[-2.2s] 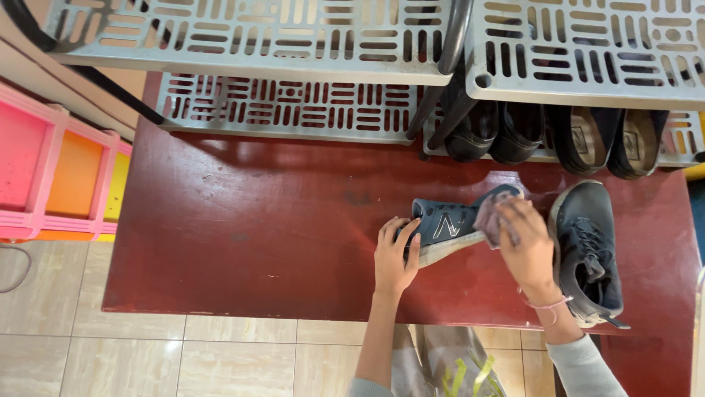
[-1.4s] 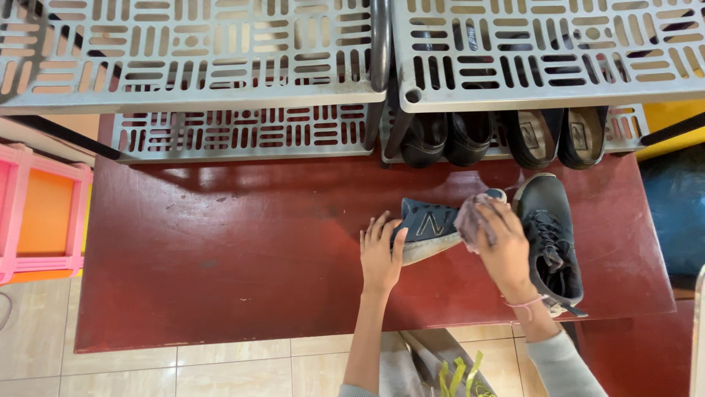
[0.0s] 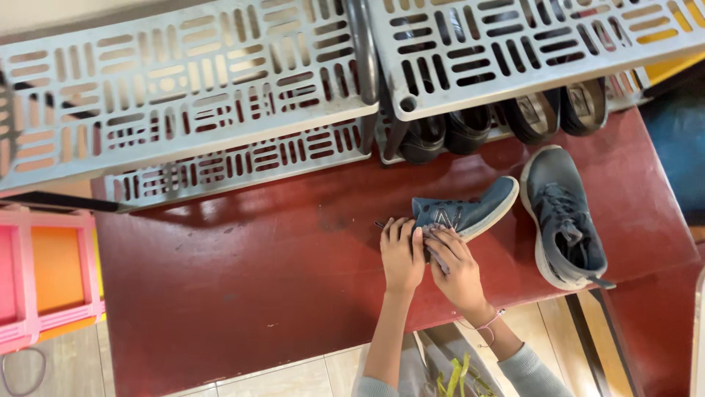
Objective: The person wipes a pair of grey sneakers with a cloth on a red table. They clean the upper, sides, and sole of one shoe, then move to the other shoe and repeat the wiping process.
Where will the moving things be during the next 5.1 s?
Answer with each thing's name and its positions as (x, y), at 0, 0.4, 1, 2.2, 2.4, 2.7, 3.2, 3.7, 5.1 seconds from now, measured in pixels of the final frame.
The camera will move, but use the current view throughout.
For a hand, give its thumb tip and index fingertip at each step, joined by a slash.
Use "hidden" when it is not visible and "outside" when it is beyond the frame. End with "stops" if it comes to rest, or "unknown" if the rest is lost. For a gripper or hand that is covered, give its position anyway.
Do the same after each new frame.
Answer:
mauve wiping cloth: (437, 244) (439, 244) (441, 243) (491, 206) (488, 209) (456, 228) (499, 208) (491, 215) (485, 205)
right hand: (434, 254)/(428, 237) (438, 255)/(432, 238) (439, 253)/(431, 238) (485, 210)/(486, 194) (484, 217)/(481, 200) (450, 244)/(442, 224) (506, 212)/(498, 195) (488, 227)/(483, 209) (482, 223)/(481, 203)

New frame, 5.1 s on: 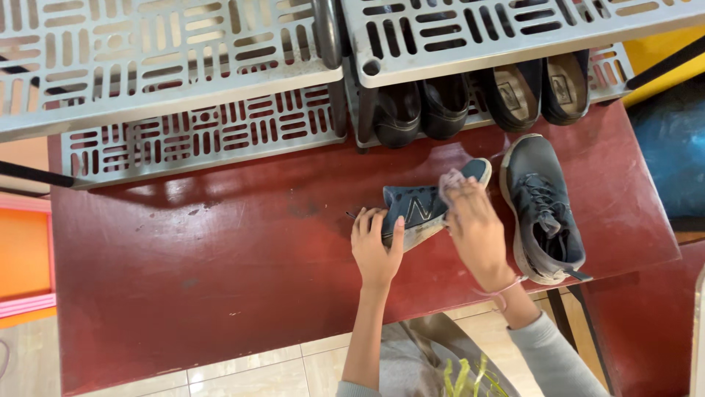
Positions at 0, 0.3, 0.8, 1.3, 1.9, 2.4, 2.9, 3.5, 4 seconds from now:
mauve wiping cloth: (456, 191) (418, 219) (441, 196) (424, 218) (452, 226) (417, 214) (447, 201) (401, 237) (478, 183)
left hand: (400, 221)/(387, 213) (392, 221)/(386, 211) (397, 221)/(390, 213) (399, 223)/(390, 213) (395, 222)/(388, 213) (400, 224)/(390, 211) (401, 227)/(392, 213) (386, 234)/(383, 213) (401, 240)/(398, 228)
right hand: (454, 210)/(452, 188) (406, 242)/(400, 225) (432, 201)/(444, 186) (429, 239)/(429, 201) (439, 234)/(451, 205) (407, 218)/(414, 192) (438, 208)/(442, 188) (405, 248)/(397, 225) (477, 196)/(468, 167)

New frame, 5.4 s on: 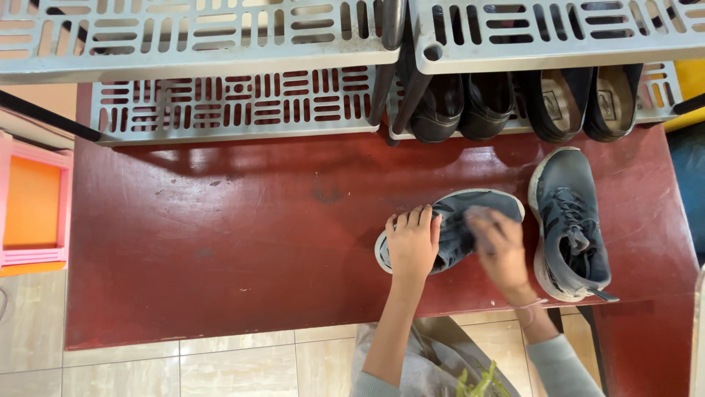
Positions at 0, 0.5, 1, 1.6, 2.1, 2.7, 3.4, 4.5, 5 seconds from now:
grey-blue sneaker: (449, 228) (457, 224) (454, 219) (445, 195) (448, 206) stops
mauve wiping cloth: (481, 225) (531, 206) (522, 201) (527, 198) (464, 221) (442, 219) (447, 227) (481, 225) (447, 233)
left hand: (437, 217)/(428, 208) (420, 233)/(402, 214) (418, 229)/(400, 204) (421, 217)/(434, 199) (411, 211)/(401, 188) (417, 217)/(407, 194) (419, 217)/(409, 195) (416, 215)/(407, 194) (422, 207)/(405, 193)
right hand: (485, 239)/(476, 217) (519, 205)/(537, 185) (520, 200)/(536, 181) (521, 197)/(544, 178) (458, 231)/(462, 205) (444, 233)/(431, 216) (440, 239)/(432, 219) (473, 232)/(473, 213) (440, 243)/(435, 223)

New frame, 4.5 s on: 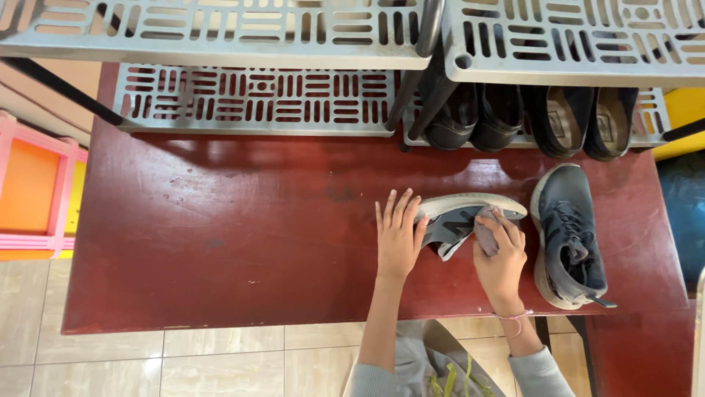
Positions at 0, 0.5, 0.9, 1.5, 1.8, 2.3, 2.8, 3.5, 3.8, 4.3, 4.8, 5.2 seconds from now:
mauve wiping cloth: (488, 229) (455, 236) (454, 229) (455, 229) (454, 233) (451, 231) (502, 222) (442, 226) (500, 213) (457, 216) (459, 219) (512, 197)
left hand: (425, 218)/(417, 197) (432, 210)/(415, 196) (434, 204)/(412, 196) (435, 206)/(413, 197) (440, 206)/(412, 199) (422, 206)/(413, 198) stops
right hand: (480, 237)/(481, 217) (447, 246)/(444, 226) (446, 244)/(443, 221) (447, 244)/(443, 222) (449, 244)/(445, 225) (442, 244)/(439, 224) (494, 227)/(491, 212) (431, 236)/(427, 216) (491, 221)/(487, 202) (443, 218)/(456, 195) (455, 227)/(446, 212) (510, 205)/(510, 186)

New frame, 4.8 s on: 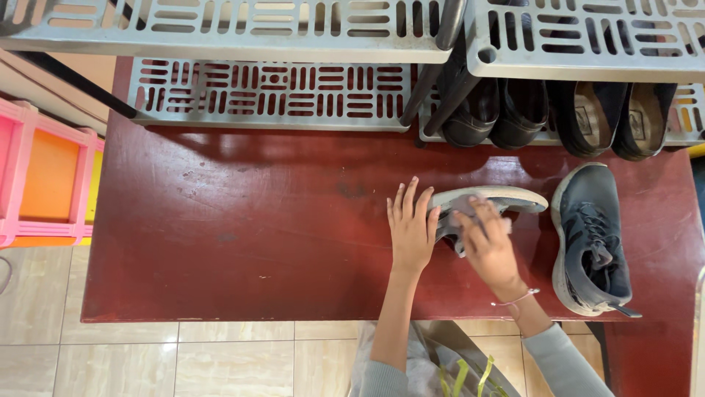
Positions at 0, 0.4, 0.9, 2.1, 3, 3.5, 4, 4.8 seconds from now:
grey-blue sneaker: (473, 208) (474, 210) (475, 208) (474, 206) (471, 202) (469, 196) (499, 202) (489, 225)
mauve wiping cloth: (471, 219) (529, 199) (471, 207) (489, 196) (487, 219) (528, 213) (537, 218) (591, 206)
left hand: (436, 209)/(430, 189) (436, 205)/(429, 187) (436, 204)/(428, 186) (431, 199)/(427, 180) (434, 199)/(428, 175) (426, 210)/(439, 185) (501, 221)/(496, 174) (505, 262)/(449, 190)
right hand: (468, 228)/(459, 213) (526, 207)/(526, 188) (471, 221)/(459, 205) (489, 209)/(478, 189) (484, 218)/(498, 193) (533, 217)/(538, 194) (505, 231)/(536, 177) (630, 202)/(615, 179)

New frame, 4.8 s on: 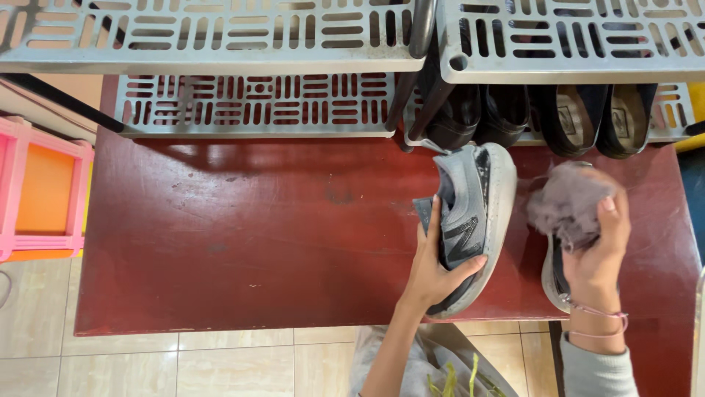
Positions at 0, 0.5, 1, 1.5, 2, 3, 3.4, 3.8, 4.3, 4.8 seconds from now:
grey-blue sneaker: (470, 226) (458, 218) (476, 236) (466, 221) (449, 217) (435, 225) (435, 231) (440, 236) (428, 233) (446, 241)
mauve wiping cloth: (567, 205) (492, 216) (525, 200) (535, 187) (492, 197) (458, 215) (469, 222) (483, 204) (465, 226) (492, 198)
left hand: (486, 262)/(430, 192) (473, 252)/(430, 189) (470, 250)/(454, 202) (453, 232)/(453, 195) (442, 223)/(428, 188) (420, 225)/(418, 198) (421, 229)/(420, 203) (425, 233)/(425, 208) (413, 231)/(411, 207) (428, 238)/(426, 212)
right hand: (605, 200)/(591, 177) (475, 230)/(488, 202) (502, 207)/(513, 180) (520, 199)/(552, 165) (482, 219)/(484, 188) (463, 239)/(447, 215) (479, 243)/(452, 231) (477, 210)/(480, 185) (473, 249)/(458, 231) (489, 207)/(487, 183)

